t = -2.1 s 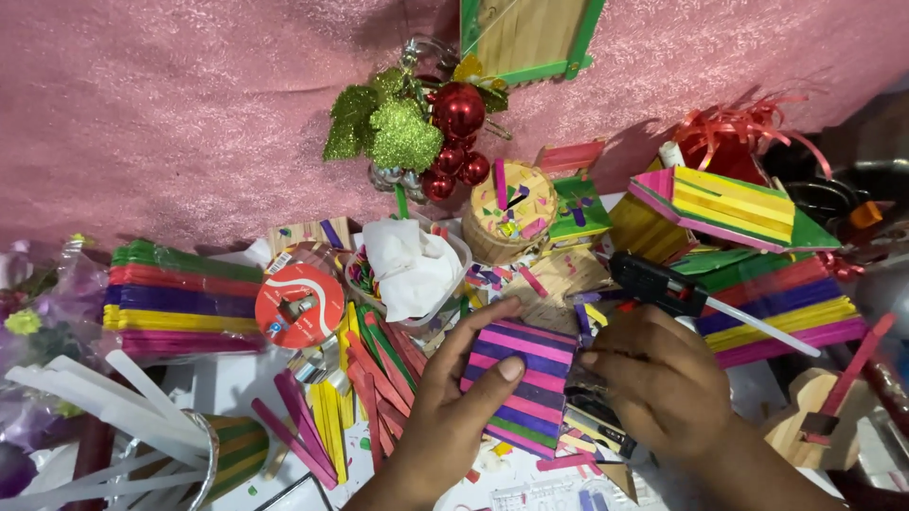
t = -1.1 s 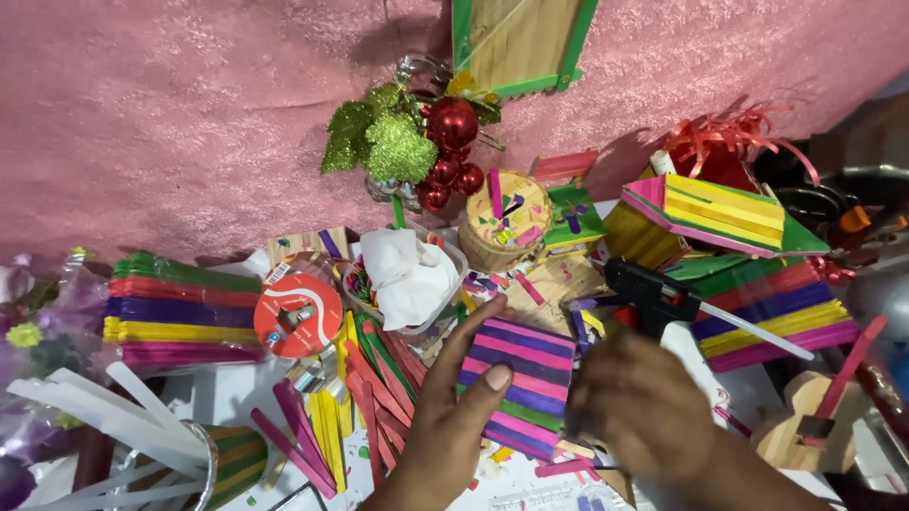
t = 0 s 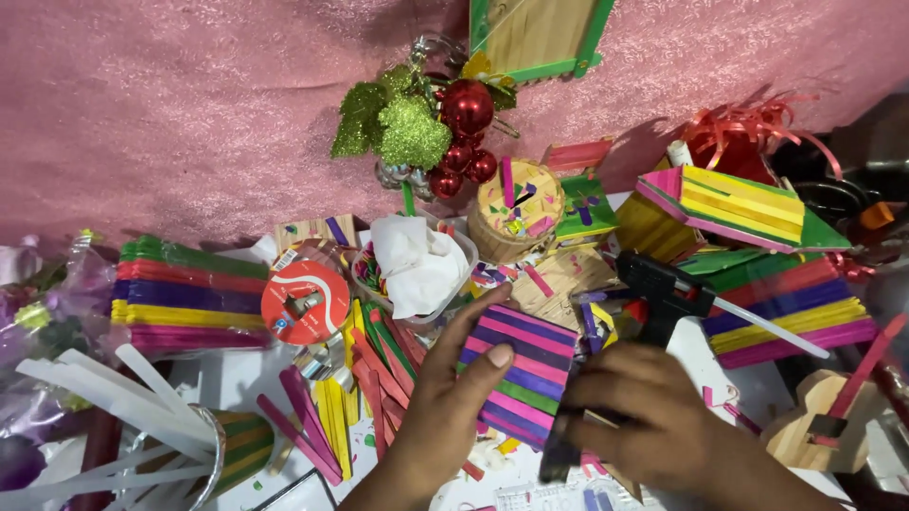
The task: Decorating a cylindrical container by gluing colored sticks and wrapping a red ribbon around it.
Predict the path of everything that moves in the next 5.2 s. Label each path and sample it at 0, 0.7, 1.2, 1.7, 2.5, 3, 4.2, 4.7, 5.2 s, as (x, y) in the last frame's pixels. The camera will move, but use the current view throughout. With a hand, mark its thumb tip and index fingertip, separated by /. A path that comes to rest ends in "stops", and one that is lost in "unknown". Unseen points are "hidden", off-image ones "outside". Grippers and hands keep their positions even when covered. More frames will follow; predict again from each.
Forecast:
striped craft-stick cylindrical container: (517, 376) (536, 378) (526, 373) (528, 373) (537, 380) (547, 352) (567, 384) (534, 339) (529, 341)
small dark piece of sandpaper: (564, 443) (606, 385) (587, 431) (586, 405) (622, 316) hidden hidden hidden hidden
left hand: (509, 347)/(512, 289) (512, 352)/(518, 299) (517, 361)/(505, 288) (517, 357)/(510, 291) (525, 369)/(518, 293) (525, 383)/(481, 327) (550, 390)/(559, 378) (469, 441)/(474, 403) (312, 264)/(293, 218)
right hand: (561, 420)/(566, 418) (625, 391)/(622, 370) (611, 429)/(582, 404) (612, 410)/(589, 391) (622, 334)/(625, 329) (618, 382)/(598, 318) (599, 398)/(572, 347) (559, 394)/(548, 374) (550, 393)/(552, 367)

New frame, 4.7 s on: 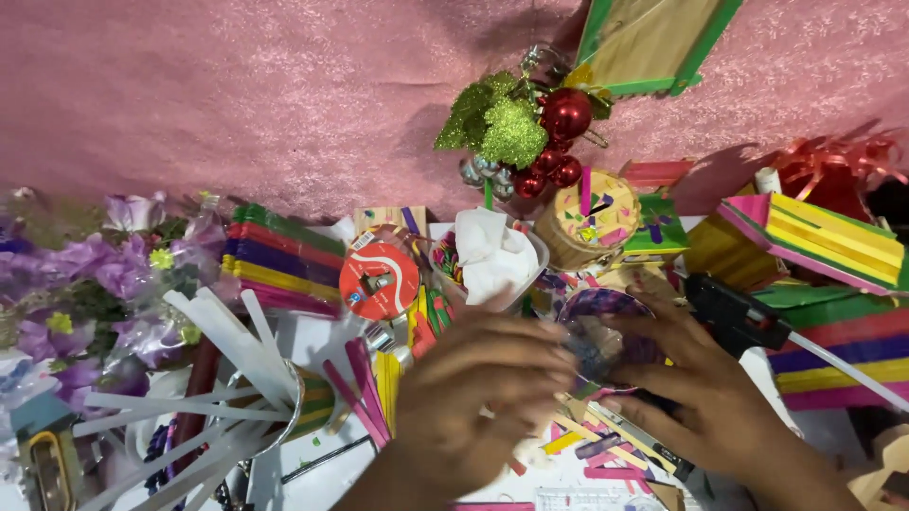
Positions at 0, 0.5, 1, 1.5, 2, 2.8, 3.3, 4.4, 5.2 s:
striped craft-stick cylindrical container: (604, 341) (597, 347) (600, 351) (603, 356) (606, 372) (684, 427) stops
spool of shiny red ribbon: (389, 241) hidden hidden hidden (402, 174) (605, 408) (586, 430) (627, 434) (668, 442)
left hand: (555, 412)/(559, 381) (403, 243)/(391, 200) (411, 248)/(393, 227) (414, 232)/(382, 206) (411, 174)/(368, 112) (622, 442)/(639, 377) (613, 487)/(610, 373) outside/(600, 342) outside/(710, 440)
right hand: (617, 401)/(608, 380) (606, 400)/(610, 375) (599, 406)/(598, 365) (598, 404)/(595, 361) (588, 422)/(593, 363) (629, 449)/(640, 432) (665, 382)/(676, 381) (658, 466)/(658, 356) outside/(675, 343)

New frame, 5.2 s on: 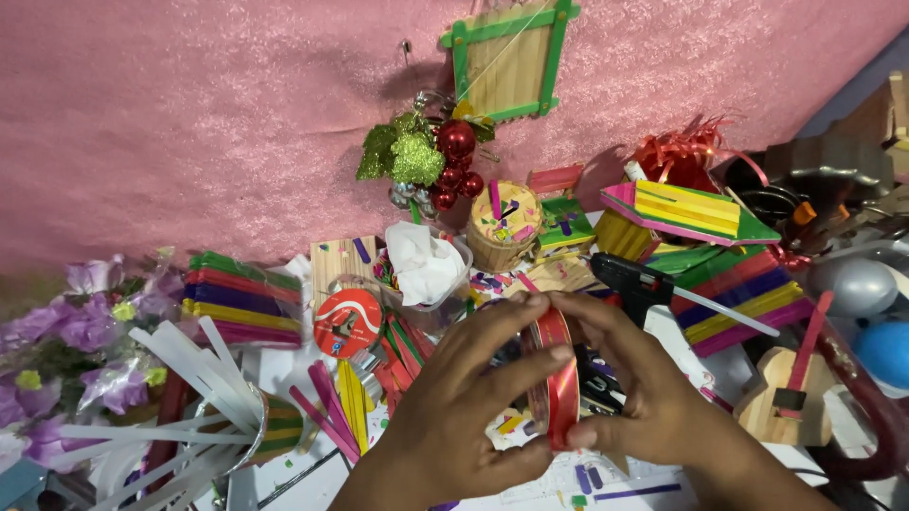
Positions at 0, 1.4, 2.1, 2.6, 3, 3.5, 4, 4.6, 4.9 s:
striped craft-stick cylindrical container: (512, 333) (512, 333) (512, 333) (512, 333) (501, 339) (509, 332) (507, 309) (521, 301) (516, 310)
spool of shiny red ribbon: (551, 375) (348, 368) (424, 397) (450, 392) hidden hidden hidden hidden hidden
left hand: (561, 438)/(562, 357) (283, 379)/(331, 296) (450, 404)/(436, 359) (473, 404)/(451, 341) (523, 410)/(462, 311) (502, 410)/(472, 316) (507, 399)/(496, 353) (513, 446)/(514, 367) (498, 402)/(490, 342)
right hand: (575, 439)/(555, 302) (599, 328)/(602, 364) (550, 310)/(528, 283) (526, 296)/(512, 290) (545, 315)/(516, 309) (556, 329)/(531, 310) (579, 339)/(556, 308) (597, 337)/(588, 317) (585, 342)/(573, 330)

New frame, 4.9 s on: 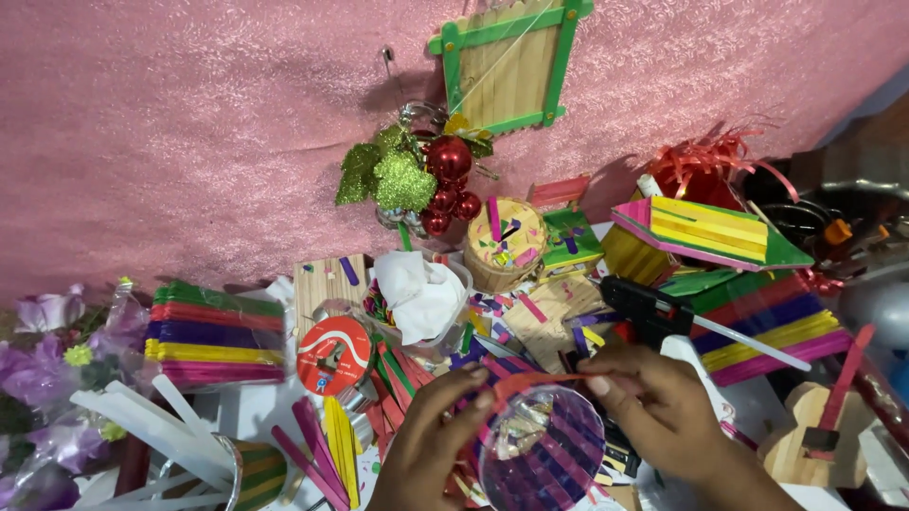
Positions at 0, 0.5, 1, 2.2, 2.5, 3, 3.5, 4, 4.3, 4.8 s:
striped craft-stick cylindrical container: (537, 437) (516, 399) (518, 403) (552, 386) (552, 368) (546, 365) (547, 387) (529, 413) (512, 401) (504, 373)
left hand: (503, 458)/(493, 381) (521, 461)/(468, 350) (466, 372)/(475, 353) (469, 409)/(475, 377) (496, 401)/(487, 352) (487, 409)/(483, 351) (497, 421)/(473, 374) (471, 487)/(513, 348) (521, 460)/(499, 333) (540, 432)/(477, 313)
right hand: (600, 380)/(585, 365) (597, 414)/(586, 389) (599, 420)/(582, 396) (637, 413)/(617, 332) (633, 373)/(601, 322) (624, 361)/(578, 326) (621, 407)/(592, 346) (589, 401)/(541, 357) (593, 386)/(556, 346) (593, 431)/(602, 414)

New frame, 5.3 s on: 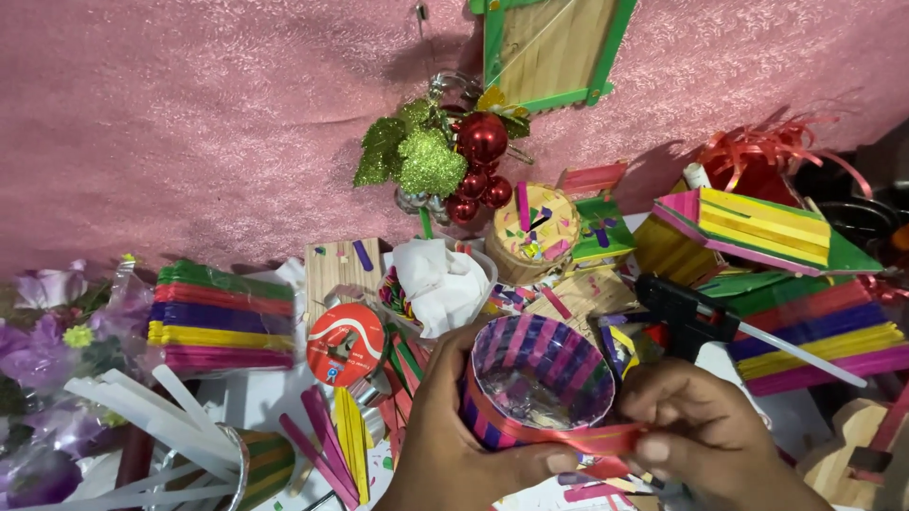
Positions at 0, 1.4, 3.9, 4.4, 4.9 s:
striped craft-stick cylindrical container: (537, 386) (555, 428) (516, 473) (515, 494) (572, 471)
left hand: (573, 453)/(513, 325) (485, 379)/(527, 348) unknown
right hand: (645, 440)/(638, 418) (656, 414)/(640, 417) (633, 478)/(600, 453) outside/(607, 490) (696, 479)/(669, 470)

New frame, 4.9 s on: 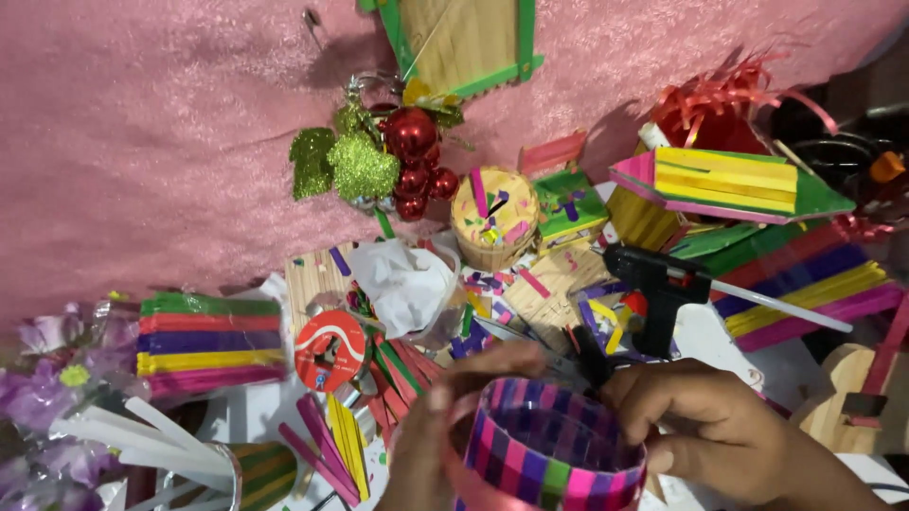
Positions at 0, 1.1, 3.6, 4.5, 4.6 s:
striped craft-stick cylindrical container: (551, 451) (503, 360) stops
right hand: (650, 453)/(630, 445) (601, 370)/(577, 361) unknown

